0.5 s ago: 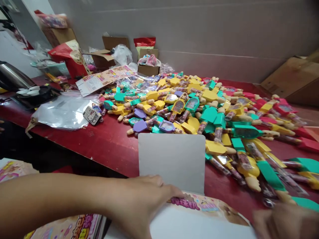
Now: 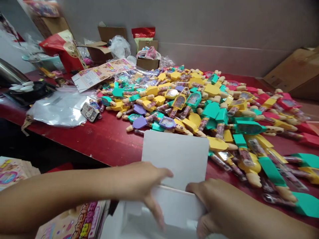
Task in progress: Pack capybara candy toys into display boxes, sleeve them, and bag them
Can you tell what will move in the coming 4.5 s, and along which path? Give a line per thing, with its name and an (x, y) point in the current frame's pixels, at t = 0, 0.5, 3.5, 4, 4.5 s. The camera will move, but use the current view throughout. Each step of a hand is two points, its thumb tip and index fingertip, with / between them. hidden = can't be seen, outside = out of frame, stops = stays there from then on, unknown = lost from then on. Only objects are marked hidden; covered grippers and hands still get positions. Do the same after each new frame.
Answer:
display box with tall white lid: hidden (186, 185) hidden (200, 109) (189, 126)
left hand: (163, 233)/(172, 183) (157, 193)/(161, 184) unknown

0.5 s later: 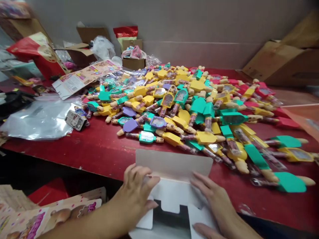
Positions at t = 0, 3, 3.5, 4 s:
display box with tall white lid: (170, 202) hidden (185, 108) (177, 127)
right hand: (201, 218)/(192, 188) (290, 167)/(290, 152) outside outside

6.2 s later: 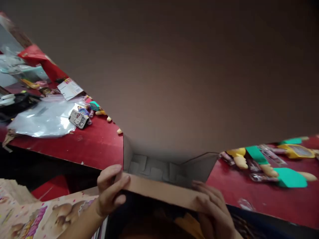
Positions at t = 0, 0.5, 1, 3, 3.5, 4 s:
brown cardboard insert: (162, 192) (189, 165) (173, 164) (184, 163) (152, 160) (164, 159)
yellow capybara candy toy: hidden hidden hidden hidden (176, 144) (139, 144)
left hand: (124, 196)/(129, 179) (150, 163)/(156, 159) (149, 170)/(155, 152) (188, 173)/(186, 163) (186, 172)/(180, 156) (181, 172)/(180, 158)
right hand: (201, 204)/(195, 194) (196, 166)/(183, 152) (187, 163)/(190, 157) unknown

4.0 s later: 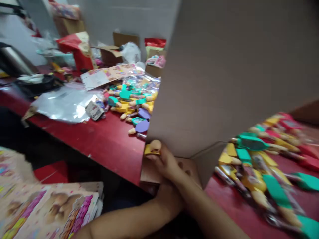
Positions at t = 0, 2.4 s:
brown cardboard insert: (174, 171) (169, 163)
yellow capybara candy toy: (154, 150) (144, 138)
left hand: (188, 189)/(190, 174) (166, 186)/(171, 171)
right hand: (146, 152)/(146, 147) (137, 149)/(143, 144)

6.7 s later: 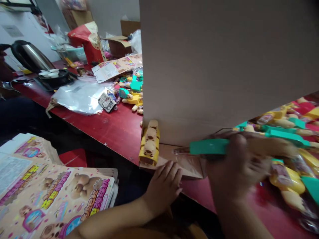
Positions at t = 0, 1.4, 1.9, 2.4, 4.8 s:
green capybara candy toy: (241, 158) (172, 134) stops
green capybara candy toy: hidden hidden (191, 155) (169, 149) (169, 143)
left hand: (184, 186)/(181, 169) (233, 228)/(226, 206) (178, 186)/(180, 177) unknown

